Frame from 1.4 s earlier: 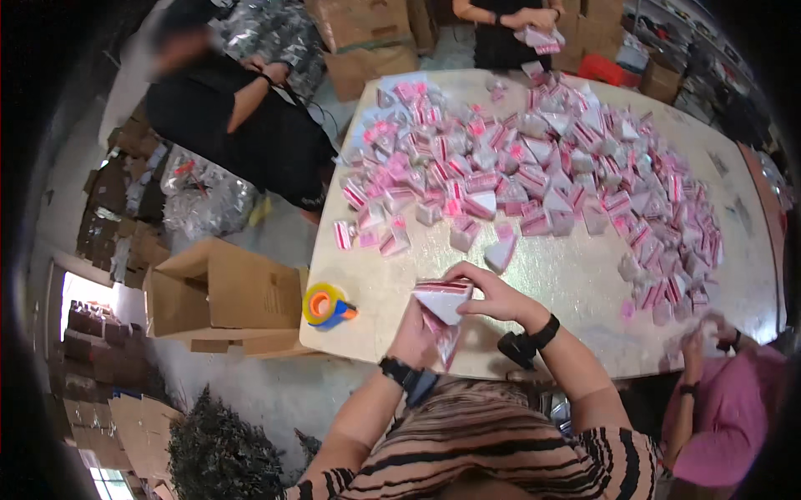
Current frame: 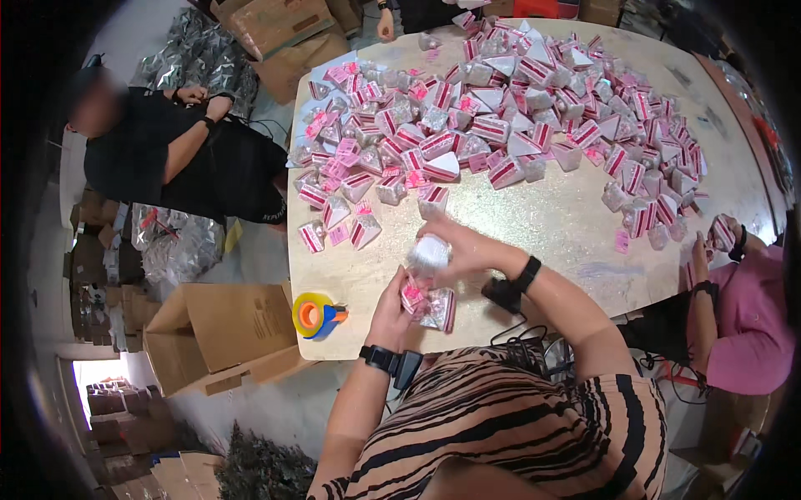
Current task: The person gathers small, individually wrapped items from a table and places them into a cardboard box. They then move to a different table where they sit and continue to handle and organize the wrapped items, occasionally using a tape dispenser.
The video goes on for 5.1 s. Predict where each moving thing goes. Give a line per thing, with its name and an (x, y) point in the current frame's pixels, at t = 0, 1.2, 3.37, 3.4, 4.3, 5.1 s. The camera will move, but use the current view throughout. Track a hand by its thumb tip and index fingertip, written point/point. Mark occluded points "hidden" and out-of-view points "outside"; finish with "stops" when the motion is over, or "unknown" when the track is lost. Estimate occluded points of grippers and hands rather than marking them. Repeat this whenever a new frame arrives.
bunch of wrapped cake-slice toys: (428, 305) (418, 306) (386, 302) (389, 301) (418, 285) (422, 286)
left hand: (403, 271)/(418, 268) (397, 276)/(409, 274) (379, 276)/(392, 270) (386, 275)/(397, 269) (457, 294)/(440, 248) (445, 283)/(429, 245)
right hand: (439, 276)/(421, 236) (424, 232)/(420, 202) (417, 312)/(389, 283) (419, 310)/(393, 279) (447, 269)/(438, 261) (428, 268)/(425, 255)

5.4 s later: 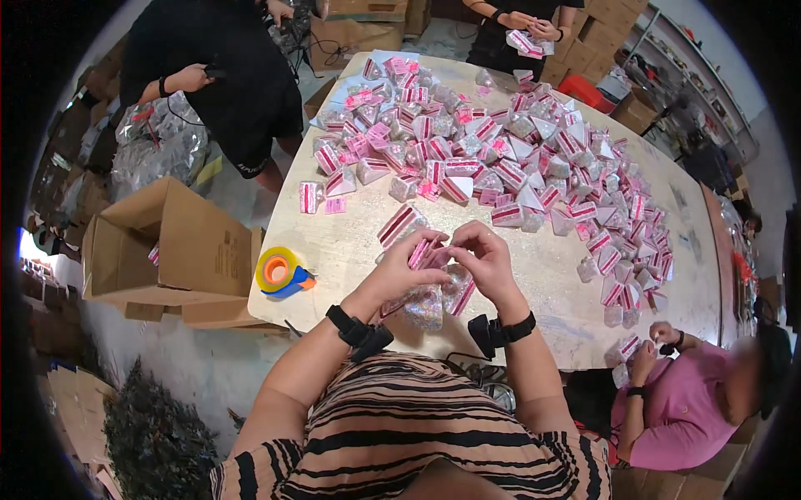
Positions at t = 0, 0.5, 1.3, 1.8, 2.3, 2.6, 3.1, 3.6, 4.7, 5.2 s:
bunch of wrapped cake-slice toys: (423, 275) (425, 283) (424, 306) (431, 311) (439, 314) (443, 310) (427, 304) (425, 300) (440, 298) (444, 286)
left hand: (445, 278)/(444, 240) (425, 233)/(445, 249) (406, 229)/(438, 260) (431, 235)/(444, 269) (437, 245)/(452, 272) (449, 289)/(457, 277) (429, 277)/(437, 277) (433, 272)/(436, 278) (447, 272)/(455, 268) (462, 271)/(469, 261)
right hand: (452, 251)/(455, 241) (442, 259)/(442, 251) (419, 299)/(418, 265) (427, 303)/(433, 269) (436, 303)/(448, 254) (436, 302)/(452, 256) (499, 318)/(497, 317) (503, 300)/(502, 302) (469, 289)/(463, 280) (474, 283)/(472, 270)

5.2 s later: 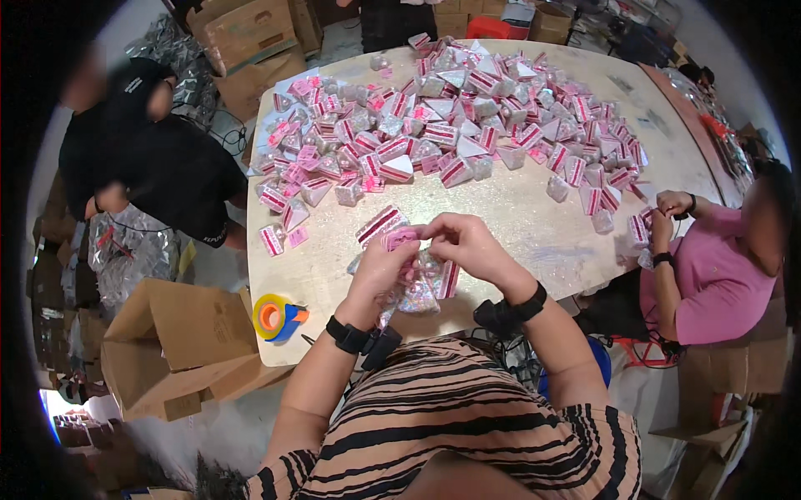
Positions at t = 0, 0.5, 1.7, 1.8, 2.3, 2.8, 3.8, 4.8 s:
bunch of wrapped cake-slice toys: (408, 265) (421, 270) (424, 273) (424, 273) (428, 278) (425, 276) (412, 272) (416, 271)
right hand: (434, 250)/(428, 239) (449, 254)/(448, 252) (426, 233)/(413, 231) (425, 233)/(413, 229) (428, 234)/(428, 221) (440, 236)/(437, 223) (420, 232)/(422, 229) (426, 229)/(430, 227)

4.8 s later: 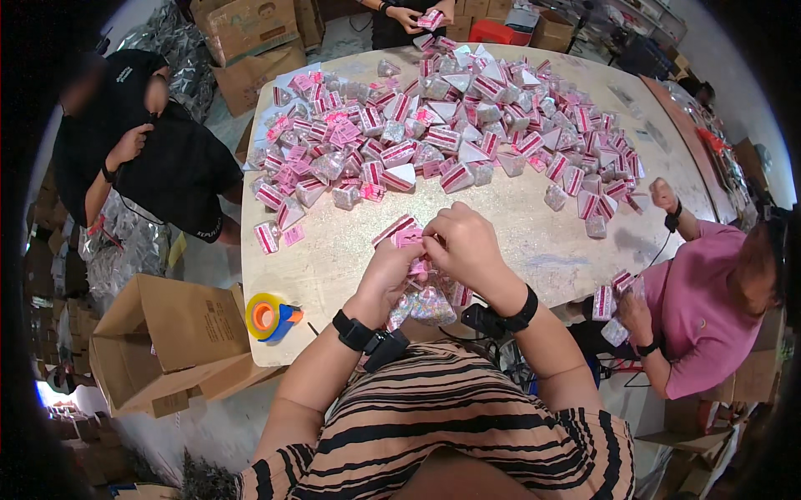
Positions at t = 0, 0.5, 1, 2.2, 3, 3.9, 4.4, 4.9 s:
bunch of wrapped cake-slice toys: (419, 279) (416, 278) (414, 276) (400, 273) (402, 270) (405, 271) (406, 275) (402, 278)
left hand: (427, 244)/(431, 242) (428, 257)/(440, 254) (429, 261)/(436, 246) (380, 225)/(382, 222) (391, 231)/(391, 235) (409, 234)/(410, 239) (412, 240)/(413, 245) (402, 246)/(408, 244)
right hand: (431, 238)/(435, 236) (431, 252)/(435, 249) (429, 248)/(428, 245) (419, 246)/(422, 244) (429, 231)/(430, 229) (415, 233)/(415, 235) (417, 236)/(415, 236) (413, 252)/(414, 247)

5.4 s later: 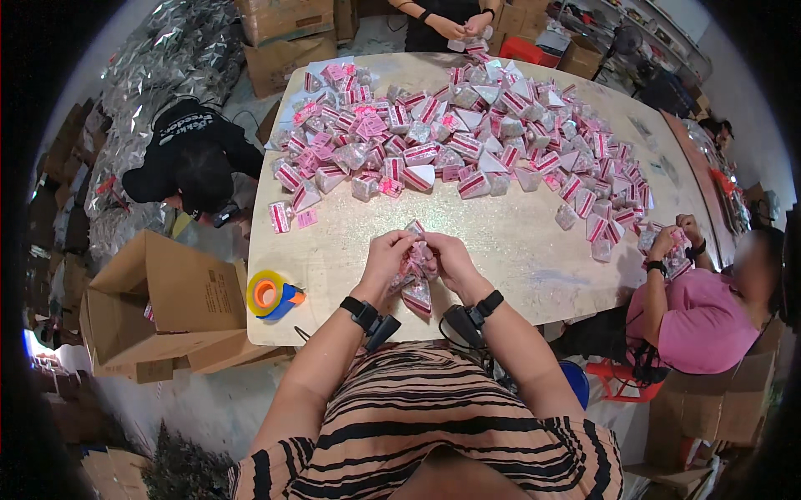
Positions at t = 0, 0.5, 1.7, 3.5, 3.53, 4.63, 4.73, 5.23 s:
bunch of wrapped cake-slice toys: (414, 269) (414, 270) (338, 265) stops
bunch of wrapped cake-slice toys: hidden hidden hidden (381, 271) (385, 272) (378, 266) (381, 261) (415, 260)
wrapped cake-slice toy: (364, 186) (364, 186) (364, 186) (364, 186) (364, 186) (364, 186) (395, 181) hidden
left hand: (413, 238)/(419, 239) (418, 241)/(423, 248) (327, 231)/(326, 228) (348, 214)/(377, 225) (350, 213)/(380, 222) (353, 239)/(378, 244) (349, 233)/(377, 239) (381, 220)/(403, 229)
right hand: (427, 236)/(418, 242) (427, 241)/(418, 234) (391, 252)/(388, 240) (427, 187)/(389, 173) (428, 198)/(390, 186) (401, 180)/(406, 177) (416, 178)/(417, 173) (409, 232)/(403, 219)

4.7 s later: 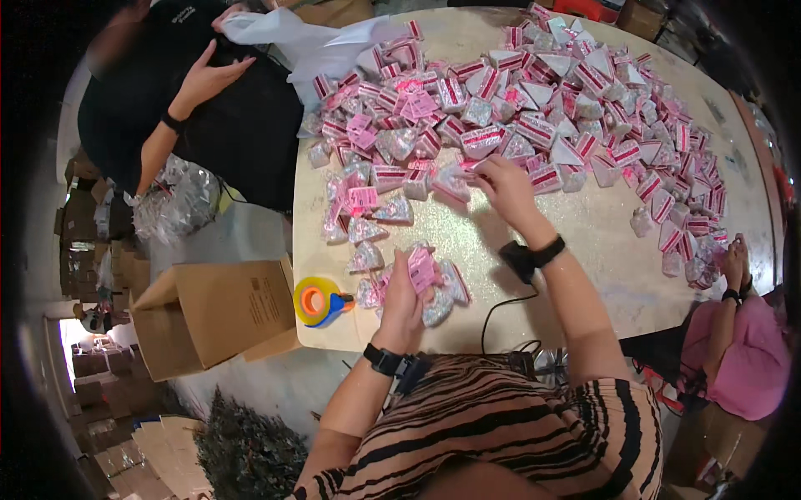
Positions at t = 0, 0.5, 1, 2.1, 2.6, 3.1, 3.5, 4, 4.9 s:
bunch of wrapped cake-slice toys: (434, 282) (472, 293) (476, 299) (474, 310) (471, 307) (485, 311) (491, 313) (479, 299) (476, 299)
wrapped cake-slice toy: (478, 178) (478, 178) (478, 178) (478, 213) (485, 334) hidden hidden hidden hidden
left hand: (398, 251)/(430, 254) (434, 243)/(461, 248) (454, 246)/(479, 247) (452, 269)/(462, 262) (471, 265)/(480, 262) (492, 269)/(488, 253) (493, 278)/(496, 258) (465, 280)/(472, 277) (482, 287)/(474, 274)
right hand: (475, 180)/(477, 174) (467, 265)/(460, 250) (485, 271)/(487, 259) (477, 218)/(479, 189) (498, 337)/(475, 303) (483, 301)/(481, 249) (484, 300)/(478, 258) (504, 168)/(517, 164) (501, 277)/(508, 272)

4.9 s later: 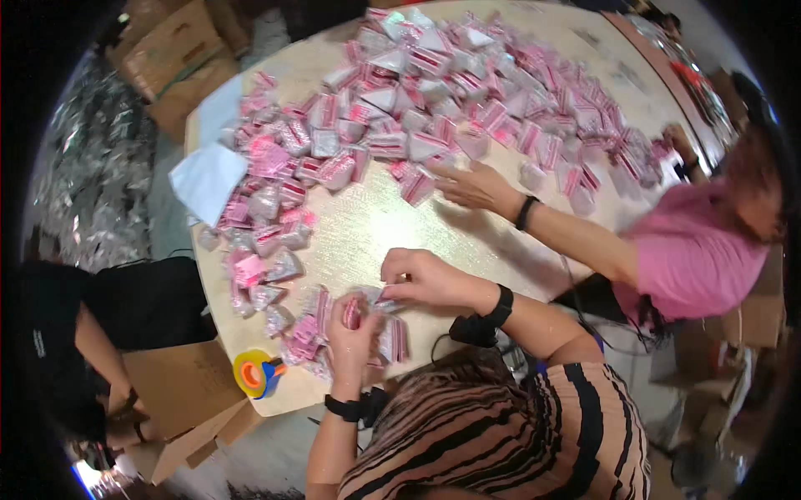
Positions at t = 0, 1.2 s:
left hand: (380, 311)/(368, 301) (394, 300)/(390, 293)
right hand: (387, 297)/(394, 288) (439, 289)/(439, 263)

